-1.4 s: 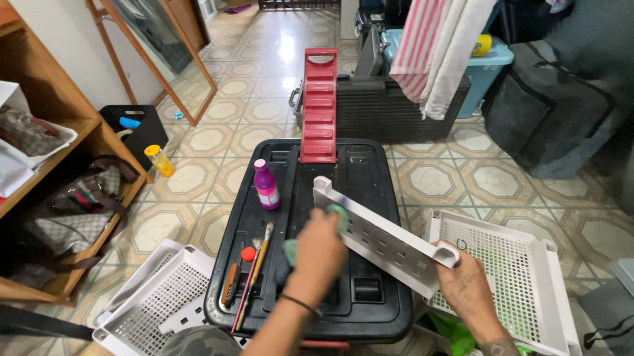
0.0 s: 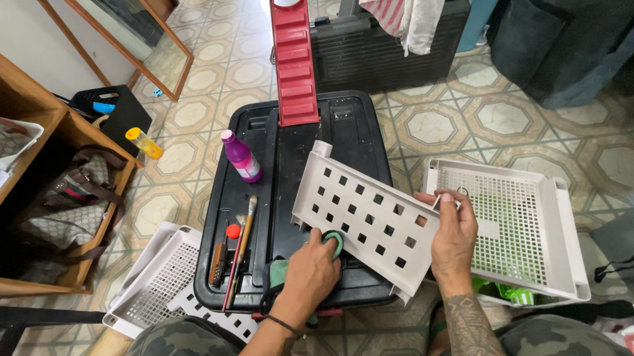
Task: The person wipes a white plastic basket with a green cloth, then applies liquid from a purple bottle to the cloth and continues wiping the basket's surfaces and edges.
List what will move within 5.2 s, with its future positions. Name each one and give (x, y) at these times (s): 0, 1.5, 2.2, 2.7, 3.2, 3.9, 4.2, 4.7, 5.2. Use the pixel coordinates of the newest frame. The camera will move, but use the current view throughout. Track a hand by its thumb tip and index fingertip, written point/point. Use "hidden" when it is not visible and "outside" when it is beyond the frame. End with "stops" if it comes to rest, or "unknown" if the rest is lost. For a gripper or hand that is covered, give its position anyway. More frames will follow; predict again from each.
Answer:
white plastic basket panel with square holes: (369, 218) (350, 228) (357, 228) (362, 228) (371, 200) (358, 198) (361, 203) (363, 206) (372, 207)
green and navy cloth: (302, 265) (347, 313) (283, 286) (285, 282) (296, 276) (329, 303) (335, 305) (284, 301) (338, 308)
left hand: (336, 259)/(332, 250) (390, 323)/(389, 307) (284, 252)/(284, 246) (293, 250)/(292, 246) (317, 263)/(311, 255) (376, 309)/(370, 294) (379, 310)/(377, 299) (313, 293)/(314, 283) (349, 319)/(349, 302)
right hand: (449, 197)/(437, 194) (401, 227)/(401, 224) (406, 224)/(409, 218) (412, 225)/(417, 214) (458, 158)/(431, 159) (388, 171)/(401, 164) (374, 185)/(385, 170) (379, 188)/(392, 172) (386, 187)/(400, 175)

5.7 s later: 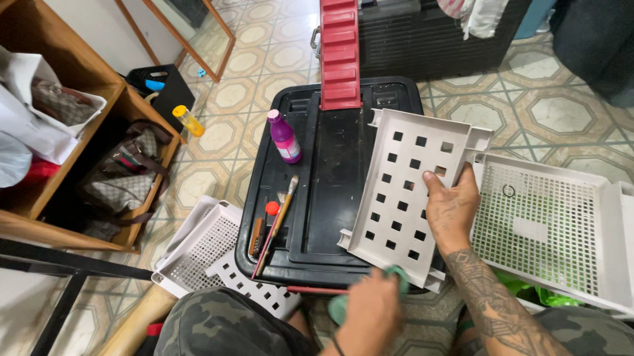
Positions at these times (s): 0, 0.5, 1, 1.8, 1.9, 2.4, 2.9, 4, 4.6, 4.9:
white plastic basket panel with square holes: (408, 193) (400, 194) (394, 184) (386, 182) (386, 176) (387, 159) (366, 178) (366, 171) stops
green and navy cloth: (362, 297) (323, 277) (318, 231) (319, 246) (319, 244) (342, 254) (339, 248) (343, 246) stops
left hand: (390, 299)/(390, 287) (343, 270)/(342, 267) (343, 240)/(340, 237) (349, 262)/(353, 258) (355, 259)/(358, 254) (398, 251)/(390, 239) (379, 244)/(384, 233) (390, 237)/(387, 229) (391, 243)/(401, 230) (392, 244)/(405, 230)
right hand: (427, 175)/(442, 163) (414, 171)/(431, 155) (405, 162)/(415, 145) (390, 158)/(407, 140) (389, 163)/(406, 150) (425, 178)/(426, 147) (414, 194)/(414, 179) (413, 185)/(416, 171) stops

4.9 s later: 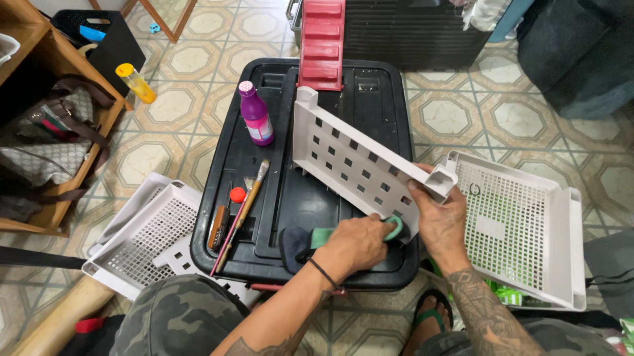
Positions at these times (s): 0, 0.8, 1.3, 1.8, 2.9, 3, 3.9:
green and navy cloth: (330, 239) (323, 239) (315, 240) (326, 254) (331, 254) (319, 245) (320, 248)
left hand: (381, 246)/(394, 230) (375, 239)/(382, 224) (366, 239)/(375, 226) (367, 250)/(378, 242) (376, 250)/(382, 240) (371, 241)/(376, 234) (367, 242)/(366, 237)

